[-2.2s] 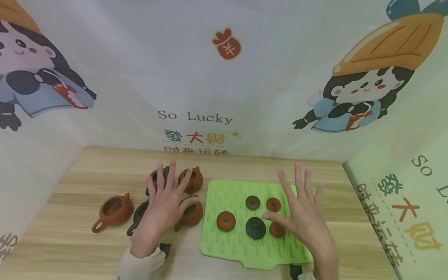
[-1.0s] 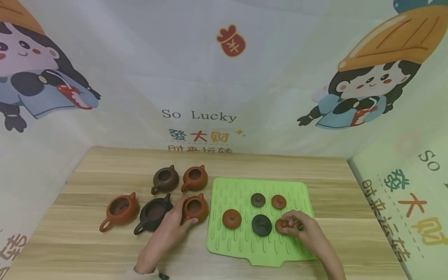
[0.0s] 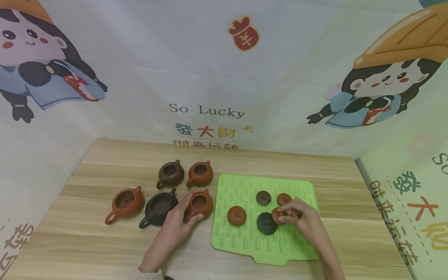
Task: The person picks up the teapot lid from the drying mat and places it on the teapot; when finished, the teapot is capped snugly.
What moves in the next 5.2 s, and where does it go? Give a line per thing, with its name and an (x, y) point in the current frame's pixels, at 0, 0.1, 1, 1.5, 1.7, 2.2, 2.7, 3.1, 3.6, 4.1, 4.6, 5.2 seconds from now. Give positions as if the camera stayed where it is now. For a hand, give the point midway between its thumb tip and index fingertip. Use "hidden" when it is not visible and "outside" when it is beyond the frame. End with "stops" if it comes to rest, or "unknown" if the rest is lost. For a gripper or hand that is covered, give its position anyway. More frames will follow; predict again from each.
red-brown clay teapot lid: (279, 215) (275, 214) (259, 206) (251, 203) (247, 202) (238, 200) (223, 200) (208, 200) (200, 202) stops
left hand: (196, 198) (196, 198) (195, 198) (195, 198) (195, 198) (195, 198) (195, 198) (195, 198) (195, 198) (195, 198) (195, 198) (191, 182)
right hand: (268, 210) (264, 207) (250, 200) (242, 198) (239, 196) (230, 195) (216, 195) (202, 194) (197, 195) (194, 196) (195, 196) (281, 188)

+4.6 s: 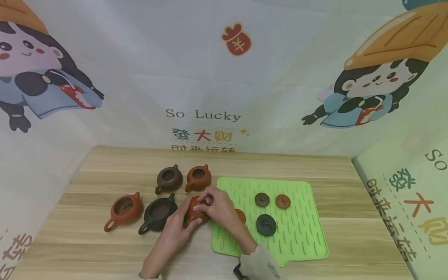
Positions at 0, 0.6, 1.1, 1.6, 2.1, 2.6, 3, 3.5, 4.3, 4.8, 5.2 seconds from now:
red-brown clay teapot lid: (283, 202) (283, 202) (283, 202) (282, 201) (277, 198) (275, 192) (267, 191) (253, 191) (240, 187) (229, 182) (219, 177)
left hand: (194, 202) (189, 186) (195, 172) stops
right hand: (194, 200) (279, 190) (276, 196) (273, 196) (269, 194) (266, 189) (259, 188) (246, 188) (233, 185) (223, 180) (213, 175)

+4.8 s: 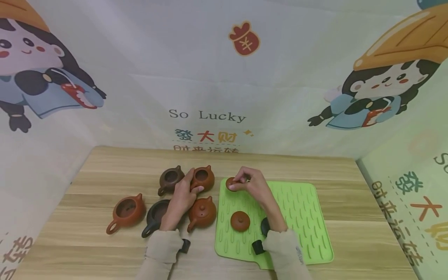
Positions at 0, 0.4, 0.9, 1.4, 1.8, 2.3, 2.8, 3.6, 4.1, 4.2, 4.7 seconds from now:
red-brown clay teapot lid: (232, 184) (222, 178) (208, 174) (202, 176) stops
right hand: (227, 181) (216, 176) (202, 171) (197, 171) (197, 172) (239, 181) (283, 207) (261, 217) stops

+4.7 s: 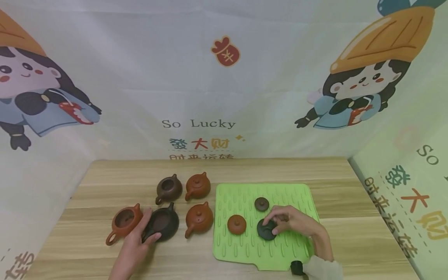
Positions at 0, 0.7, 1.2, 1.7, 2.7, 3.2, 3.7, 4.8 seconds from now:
black teapot lid: (267, 229) (267, 229) (266, 229) (265, 228) (260, 229) (260, 226) (251, 214) (211, 209)
right hand: (259, 221) (258, 216) (260, 225) (257, 223) (251, 225) (250, 222) (243, 210) (205, 203)

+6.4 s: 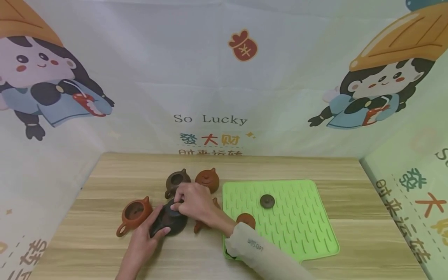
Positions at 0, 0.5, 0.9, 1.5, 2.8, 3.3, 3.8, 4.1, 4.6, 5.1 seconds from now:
small dark brown teapot lid: (267, 201) (267, 201) (267, 201) (267, 201) (268, 201) (267, 202) (266, 200) (269, 197) (256, 197) (242, 188)
left hand: (166, 209) (165, 209) (166, 210) (165, 209) (170, 181) (174, 177) stops
right hand: (173, 201) (169, 203) (167, 203) (166, 206) (260, 194) (257, 197) (258, 195) (259, 193) (248, 193) (234, 183)

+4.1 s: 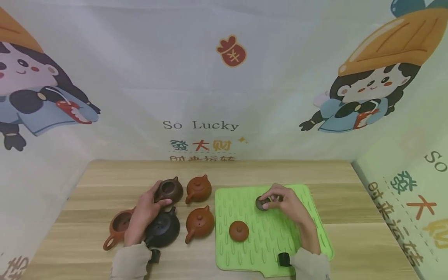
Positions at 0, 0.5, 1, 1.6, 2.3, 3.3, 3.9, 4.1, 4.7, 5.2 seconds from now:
small dark brown teapot lid: (262, 203) (249, 203) (235, 195) (217, 195) (195, 191) (169, 186) (167, 188) stops
right hand: (253, 199) (240, 199) (227, 190) (210, 190) (187, 188) (168, 180) (165, 180) stops

